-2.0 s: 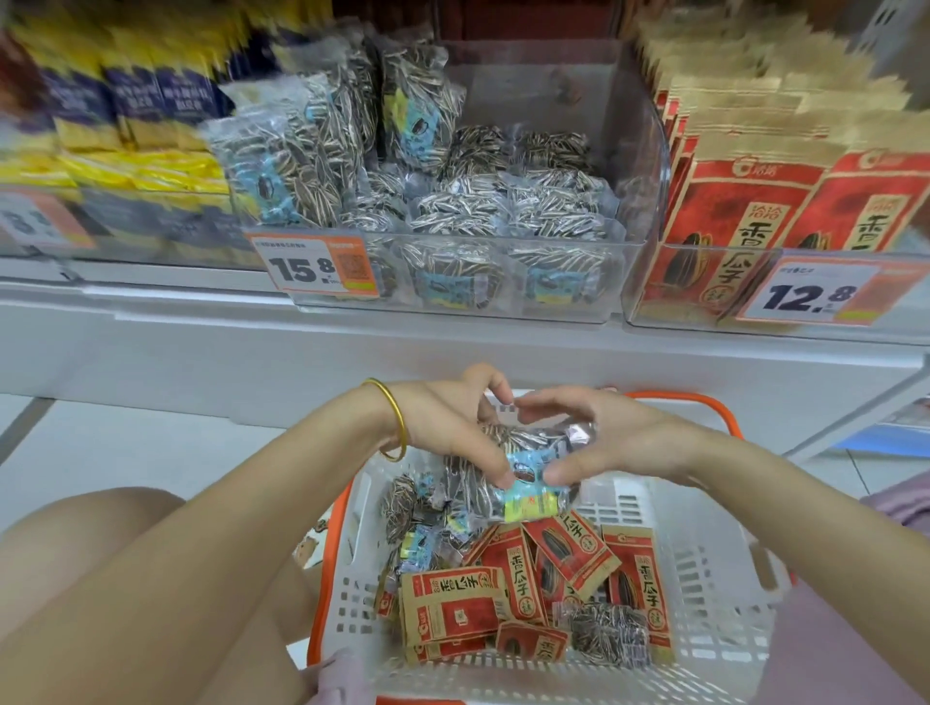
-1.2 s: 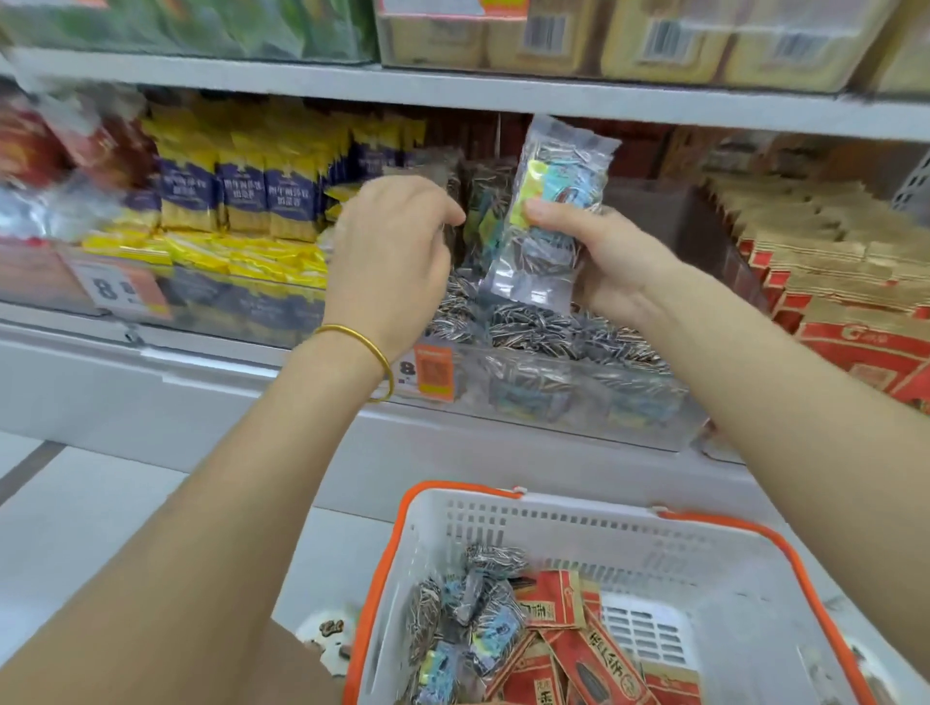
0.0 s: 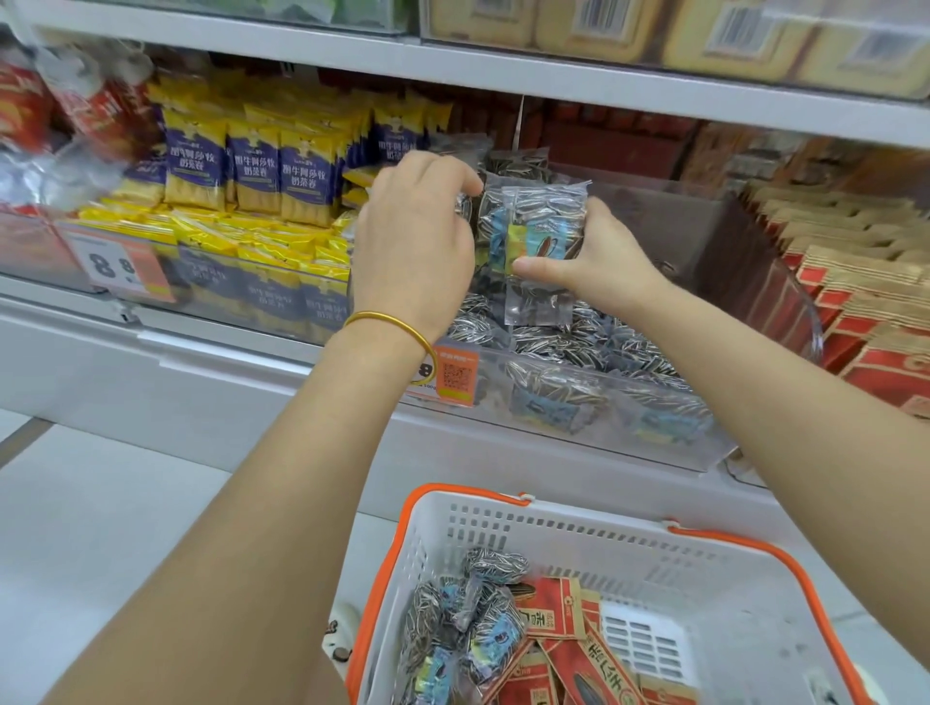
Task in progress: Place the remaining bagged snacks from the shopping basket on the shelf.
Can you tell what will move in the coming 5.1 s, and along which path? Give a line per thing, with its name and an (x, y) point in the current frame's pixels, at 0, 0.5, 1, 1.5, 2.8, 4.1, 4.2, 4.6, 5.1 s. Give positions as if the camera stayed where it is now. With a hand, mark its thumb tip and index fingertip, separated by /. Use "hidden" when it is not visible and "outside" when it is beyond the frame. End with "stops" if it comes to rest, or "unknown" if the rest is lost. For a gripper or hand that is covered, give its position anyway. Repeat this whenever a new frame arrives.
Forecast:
clear sunflower seed bags with blue labels: (535, 244) (519, 243) (535, 225) (535, 227) (529, 235) (519, 230) (517, 229) (517, 228) (519, 253)
left hand: (434, 208)/(465, 180) (436, 210)/(467, 179) (483, 224)/(507, 186) (482, 220)/(503, 188) (459, 226)/(467, 193) (456, 217)/(463, 186) (457, 215)/(463, 184) (452, 215)/(463, 189) (457, 217)/(468, 191)
right hand: (513, 260)/(554, 211) (496, 279)/(551, 227) (489, 256)/(546, 255) (491, 218)/(561, 210) (495, 269)/(574, 214) (487, 255)/(558, 217) (487, 248)/(556, 216) (483, 249)/(560, 232) (486, 301)/(548, 265)

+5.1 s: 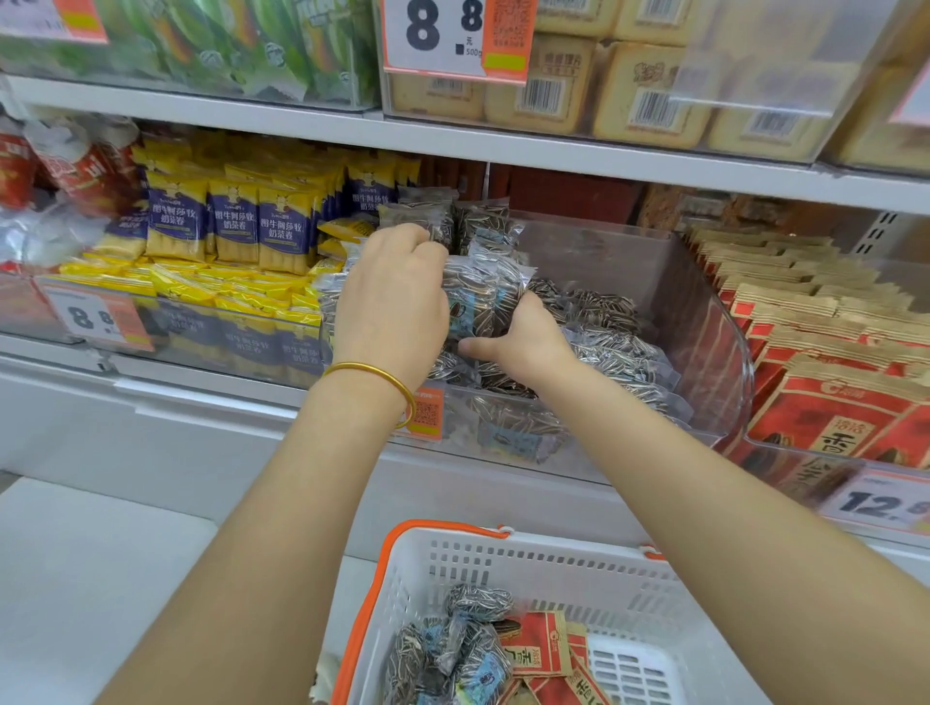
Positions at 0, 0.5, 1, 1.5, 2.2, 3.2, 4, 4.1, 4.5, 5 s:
clear sunflower seed bag with blue label: (481, 672) (481, 672) (481, 672) (502, 696) (569, 679) (621, 644) (613, 468) (596, 406) (555, 278) (494, 244)
clear sunflower seed bag with blue label: (404, 664) (404, 664) (404, 664) (412, 645) hidden (528, 606) (538, 473) (529, 416) (517, 280) (460, 267)
left hand: (420, 268)/(431, 244) (517, 391)/(530, 372) (460, 597)/(460, 594) outside/(422, 693) outside/(467, 683) (538, 562)/(533, 549) (556, 506)/(531, 437) (548, 447)/(511, 391) (506, 294)/(507, 294) (455, 286)/(479, 208)
right hand: (454, 340)/(512, 305) (559, 408)/(571, 341) outside/(507, 653) (506, 689)/(525, 660) (579, 672)/(586, 636) (685, 662)/(603, 576) (652, 425)/(594, 412) (632, 357)/(581, 366) (562, 205)/(525, 238) (456, 271)/(505, 217)

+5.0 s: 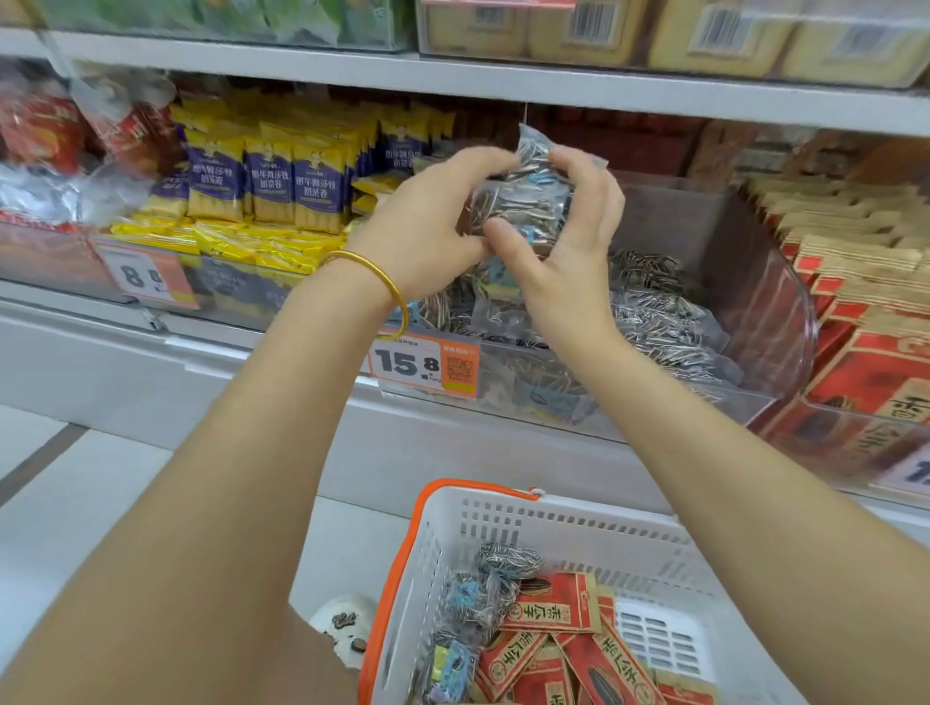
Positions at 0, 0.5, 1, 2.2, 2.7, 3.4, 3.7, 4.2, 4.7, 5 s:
clear sunflower seed bag with blue label: (533, 196) (539, 212) (540, 229) (541, 218) (516, 224) (543, 242) stops
clear sunflower seed bag with blue label: (498, 218) (500, 270) (484, 288) (485, 288) (490, 293) (499, 296) stops
clear sunflower seed bag with blue label: (509, 561) (509, 561) (509, 561) (509, 561) (509, 561) (509, 561) (509, 561) (499, 557) (568, 598) (634, 565)
clear sunflower seed bag with blue label: (494, 599) (494, 599) (494, 599) (494, 599) (494, 599) (494, 599) (494, 599) (492, 599) (505, 586) (571, 592)
left hand: (493, 237)/(520, 152) (481, 273)/(493, 211) (471, 288)/(482, 234) (464, 269)/(482, 221) (473, 267)/(495, 223) (467, 218)/(476, 171) (556, 524)/(563, 514) (477, 616)/(470, 584) (497, 609)/(475, 574) (541, 602)/(580, 571)
right hand: (495, 221)/(547, 163) (559, 225)/(543, 183) (539, 261)/(596, 175) (526, 248)/(561, 195) (530, 263)/(517, 211) (560, 267)/(573, 206) (580, 514)/(565, 506) (534, 588)/(495, 541) (566, 582)/(567, 579) (638, 547)/(596, 554)

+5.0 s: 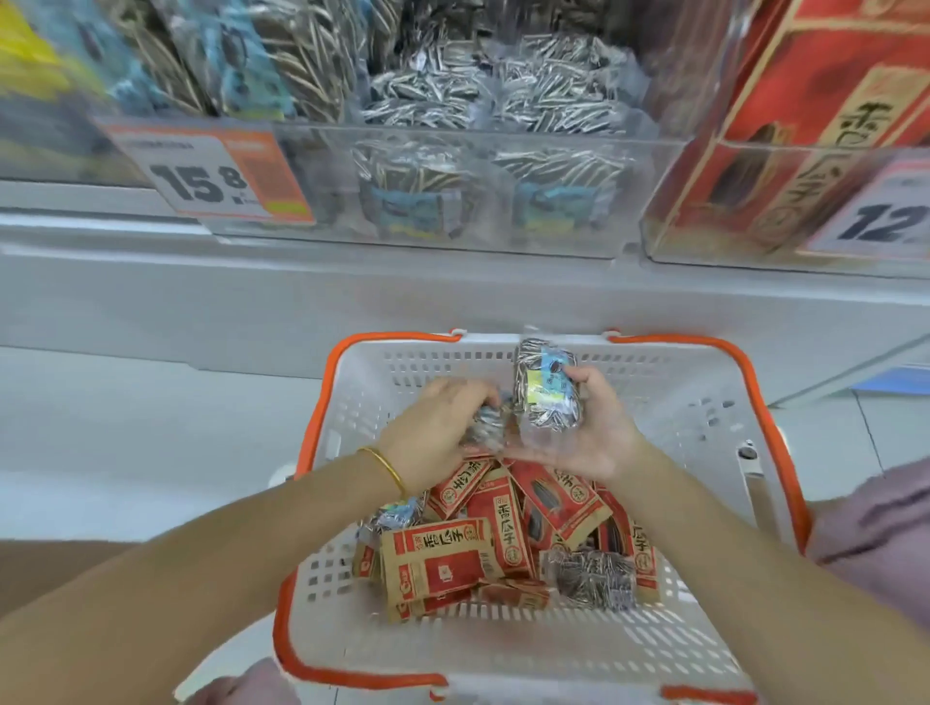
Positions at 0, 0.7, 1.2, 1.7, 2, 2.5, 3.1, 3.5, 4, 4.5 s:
clear sunflower seed bag with blue label: (546, 388) (625, 353) (613, 390) (587, 363) outside outside outside outside outside outside
clear sunflower seed bag with blue label: (487, 423) (504, 373) (519, 408) (501, 382) (447, 18) outside outside outside outside outside
left hand: (458, 436)/(495, 402) (488, 414)/(484, 352) (485, 395)/(488, 354) (503, 305)/(507, 307) outside outside outside outside outside outside
right hand: (549, 370)/(508, 383) (629, 346)/(593, 333) (619, 371)/(567, 377) (590, 389)/(511, 298) outside outside outside outside outside outside

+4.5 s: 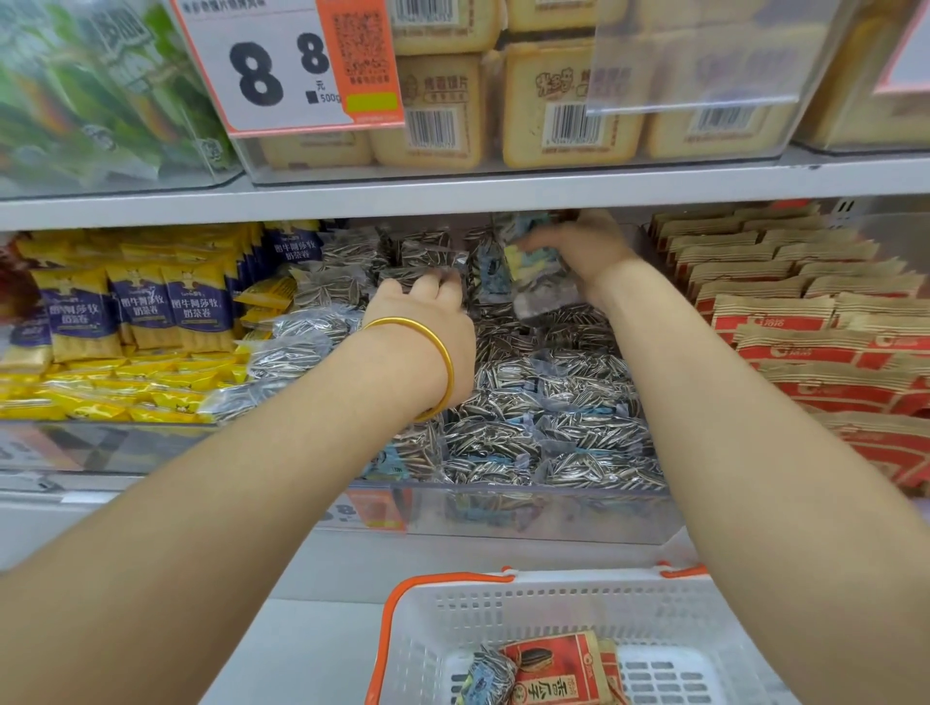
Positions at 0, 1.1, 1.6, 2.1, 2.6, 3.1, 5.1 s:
clear sunflower seed bag with blue label: (526, 265) (490, 271) (497, 275) (488, 278) (491, 284) (488, 283) hidden
clear sunflower seed bag with blue label: (488, 676) (488, 676) (488, 676) (488, 676) (488, 676) (488, 676) outside
left hand: (459, 356)/(461, 298) (474, 356)/(456, 317) (485, 359)/(463, 324) (484, 380)/(461, 325) (480, 383)/(453, 332) (482, 387)/(452, 333) outside/(433, 695)
right hand: (512, 251)/(530, 239) (497, 302)/(524, 261) (521, 314)/(548, 274) (498, 289)/(524, 256) (492, 306)/(521, 268) (497, 293)/(518, 257) outside/(477, 697)

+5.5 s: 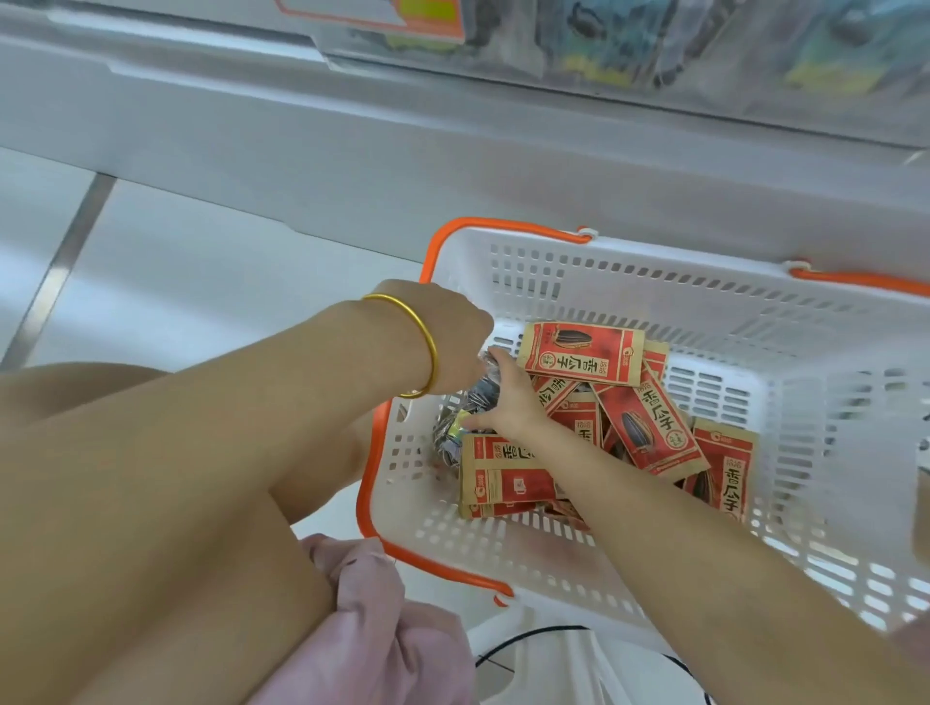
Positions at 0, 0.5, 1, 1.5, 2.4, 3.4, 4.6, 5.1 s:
clear sunflower seed bag with blue label: (484, 387) (528, 354) (523, 363) (538, 346) (556, 315) (632, 346) hidden hidden
clear sunflower seed bag with blue label: (455, 432) (477, 411) (548, 402) (550, 394) (703, 337) (797, 410) hidden outside
left hand: (489, 341)/(481, 318) (481, 356)/(462, 327) (474, 378)/(474, 360) (515, 357)/(526, 317) (550, 317)/(559, 259) (743, 201)/(727, 258) outside outside
right hand: (455, 422)/(490, 348) (492, 391)/(543, 333) (575, 385)/(593, 346) (578, 425)/(582, 381) (760, 360)/(770, 360) (786, 250)/(788, 273) unknown

